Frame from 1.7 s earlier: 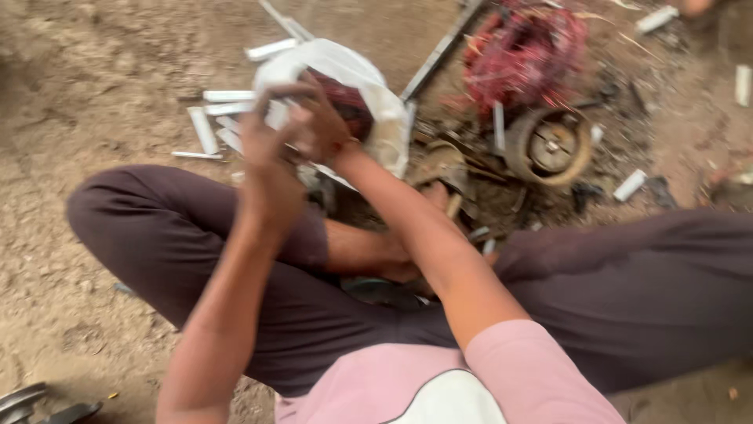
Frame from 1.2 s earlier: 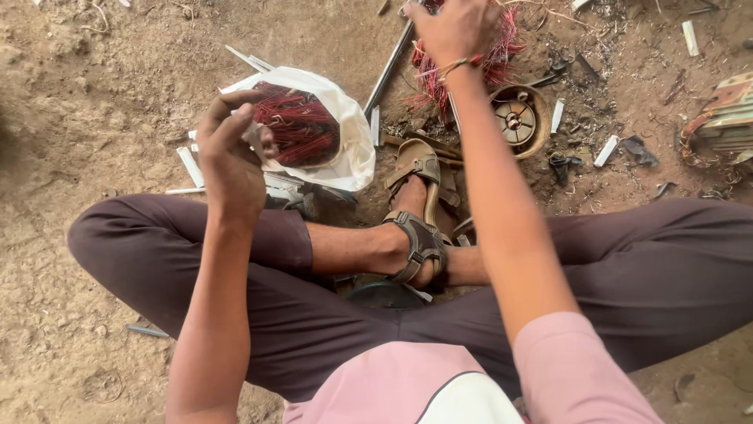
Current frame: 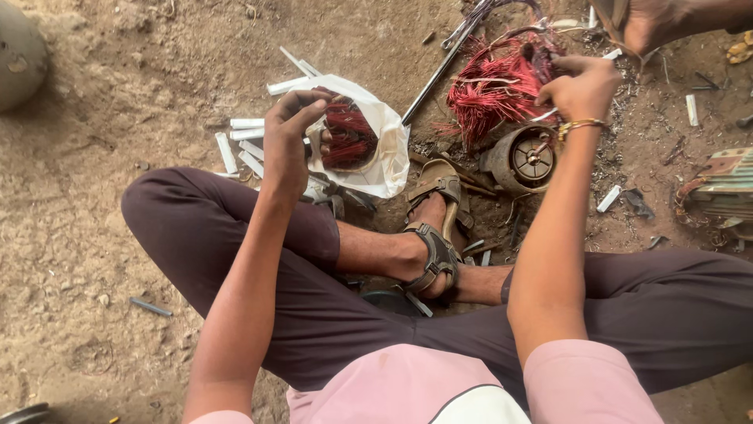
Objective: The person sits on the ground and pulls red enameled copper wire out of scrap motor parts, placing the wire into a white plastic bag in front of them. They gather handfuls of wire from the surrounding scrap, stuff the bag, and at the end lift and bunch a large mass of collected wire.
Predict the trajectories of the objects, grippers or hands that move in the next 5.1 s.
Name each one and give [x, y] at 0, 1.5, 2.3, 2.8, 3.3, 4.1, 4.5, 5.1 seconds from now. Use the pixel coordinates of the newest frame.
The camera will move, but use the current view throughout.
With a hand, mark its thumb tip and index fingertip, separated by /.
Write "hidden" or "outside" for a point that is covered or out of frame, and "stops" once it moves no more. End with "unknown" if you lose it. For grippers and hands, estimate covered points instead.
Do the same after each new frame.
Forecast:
white plastic bag: [353, 135] [340, 134] [314, 147] [304, 138] [320, 128] [342, 115] [338, 104] [334, 110]
dark maroon wire bundle: [539, 57] [399, 106] [312, 157] hidden hidden [344, 100] [333, 94] [325, 87]
left hand: [319, 104]/[326, 102] [272, 82]/[294, 69] [299, 97]/[296, 100] [306, 96]/[305, 109] unknown
right hand: [542, 88]/[558, 60] [449, 119]/[443, 108] [336, 156]/[310, 145] [293, 129]/[312, 121] [312, 118]/[317, 112] [340, 90]/[365, 84] [326, 58]/[359, 49] [317, 100]/[326, 72]

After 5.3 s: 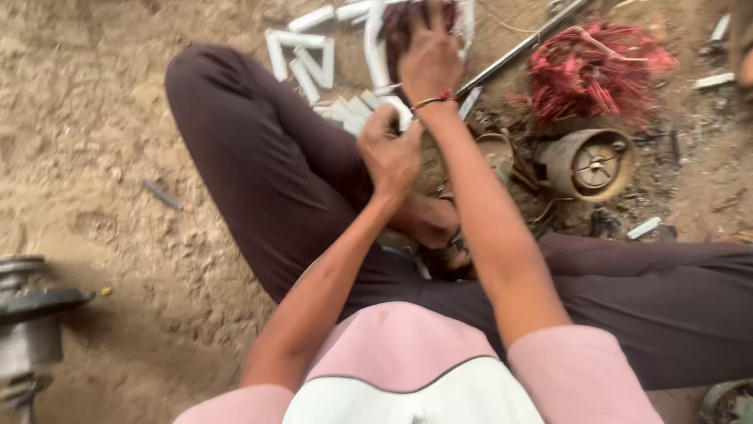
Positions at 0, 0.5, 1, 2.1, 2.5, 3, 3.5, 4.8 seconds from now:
white plastic bag: [414, 53] [411, 52] [406, 40] [413, 38] [415, 46] [405, 37] [412, 38] [423, 35]
dark maroon wire bundle: [408, 29] [406, 46] [406, 46] [407, 55] [397, 45] stops
left hand: [412, 118]/[396, 122] [405, 118]/[389, 122] [418, 130]/[406, 113] [424, 134]/[433, 123] [429, 129]/[432, 126] [426, 123]/[430, 113] [438, 127]/[436, 127] [469, 120]/[451, 119]
right hand: [399, 34]/[409, 1] [465, 15]/outside [450, 47]/[457, 72] [414, 77]/[459, 39] [468, 13]/[500, 2] [415, 65]/[427, 62] [447, 31]/[457, 32] [461, 75]/[462, 72]

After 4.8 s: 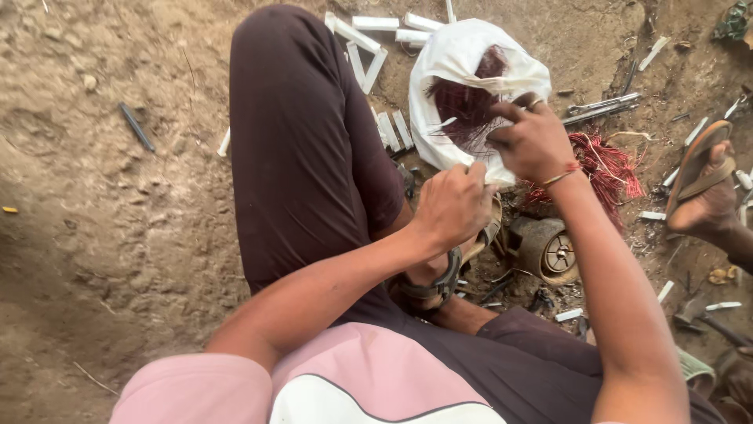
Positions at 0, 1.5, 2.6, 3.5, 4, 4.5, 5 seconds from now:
white plastic bag: [476, 97] [475, 93] [468, 82] [475, 98] [471, 99] [465, 105] [490, 119]
dark maroon wire bundle: [468, 100] [468, 100] [471, 77] [462, 87] [454, 85] [472, 104] [472, 104]
left hand: [493, 189]/[477, 181] [477, 181]/[475, 176] [476, 179]/[472, 174] [467, 188]/[468, 181] [470, 193]/[470, 185] [448, 132]/[464, 112] [472, 42]/[471, 46]
right hand: [490, 143]/[491, 141] [512, 140]/[468, 137] [464, 123]/[453, 86] [463, 114]/[510, 99] [423, 125]/[478, 85] [461, 205]/[461, 161] [530, 188]/[541, 173]

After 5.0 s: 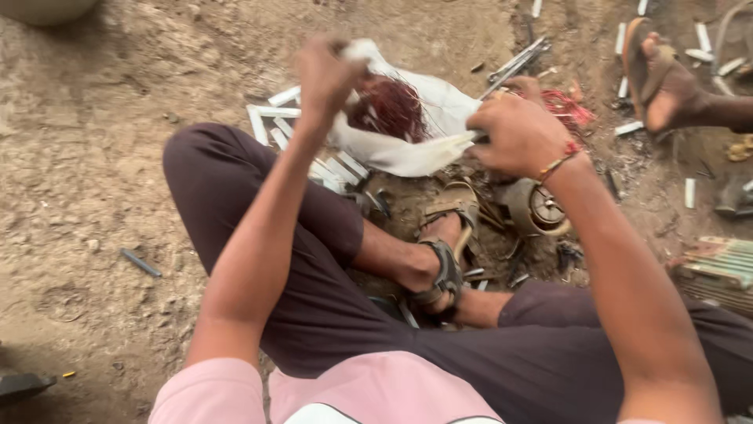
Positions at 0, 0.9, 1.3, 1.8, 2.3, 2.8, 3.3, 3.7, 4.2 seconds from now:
white plastic bag: [406, 115] [389, 113] [408, 116] [393, 124] [393, 124] [411, 125] [428, 118] stops
dark maroon wire bundle: [388, 108] [404, 115] [409, 117] [407, 121] [405, 125] stops
bright red wire bundle: [562, 113] [562, 113] [562, 113] [562, 113] [562, 113] [562, 113] [562, 113] [542, 131] [545, 133]
left hand: [362, 65]/[363, 69] [406, 110]/[390, 127] [391, 95]/[376, 111] [402, 106]/[378, 124] [407, 93]/[385, 106] [376, 83]/[373, 107] [385, 85]/[380, 111] [386, 88]/[384, 108] [391, 89]/[385, 111]
right hand: [467, 154]/[472, 138] [387, 128]/[365, 125] [344, 130]/[362, 90] [368, 150]/[391, 102] [373, 143]/[378, 103] [426, 138]/[423, 120] unknown

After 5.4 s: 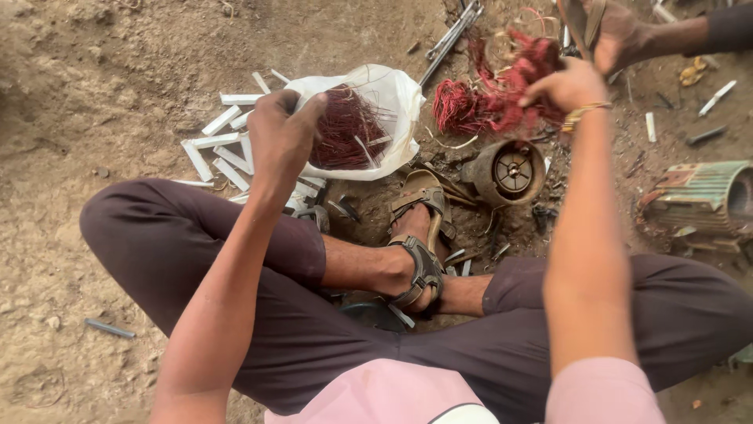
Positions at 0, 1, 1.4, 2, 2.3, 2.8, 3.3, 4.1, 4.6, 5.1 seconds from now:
white plastic bag: [353, 121] [358, 128] [359, 129] [361, 127] [359, 127] [358, 128] [347, 128] [344, 105] [337, 111] [357, 127]
bright red wire bundle: [524, 80] [618, 84] [586, 82] [656, 73] [699, 72] [721, 86] [443, 114] [330, 139] [347, 109] [344, 124]
left hand: [319, 95]/[317, 122] [332, 103]/[322, 130] [332, 104]/[328, 125] [337, 107]/[325, 133] [346, 113]/[331, 136] [349, 116]/[327, 136] [293, 78]/[303, 113] [301, 98]/[299, 127] [327, 117]/[312, 107] [316, 141]/[304, 135]
right hand: [525, 101]/[539, 81] [639, 68]/[632, 50] [603, 77]/[595, 56] [661, 74]/[660, 63] [681, 79]/[680, 64] [680, 90]/[676, 63] [459, 142]/[439, 117] [337, 146]/[336, 111] [334, 98]/[349, 89] [352, 110]/[361, 86]

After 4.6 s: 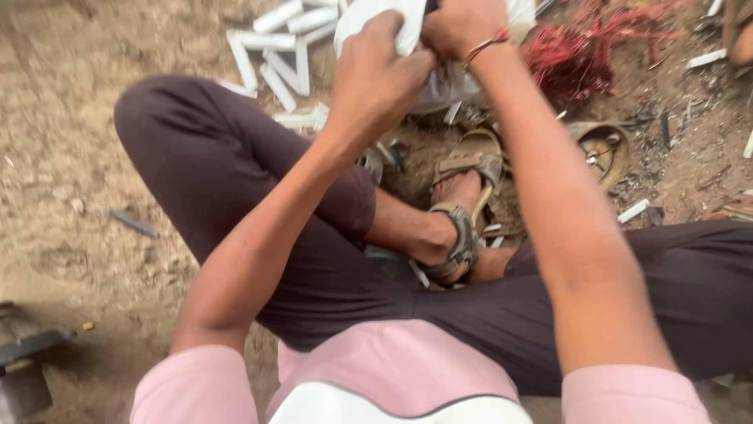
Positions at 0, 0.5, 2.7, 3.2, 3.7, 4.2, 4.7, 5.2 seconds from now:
white plastic bag: [429, 47] [437, 67] [419, 88] [420, 74] [428, 72] [428, 80] [411, 86] [418, 72]
bright red wire bundle: [433, 41] [425, 58] [436, 66] [438, 63] [440, 61] [445, 76] [424, 90] [443, 55]
left hand: [418, 53]/[400, 33] [386, 73]/[372, 62] unknown
right hand: [415, 21]/[434, 11] [439, 45]/[454, 14] [422, 83]/[466, 40] [422, 87]/[434, 86] [445, 83]/[453, 25] [505, 164]/[513, 154] [469, 179]/[475, 175] [558, 58]/[570, 63]

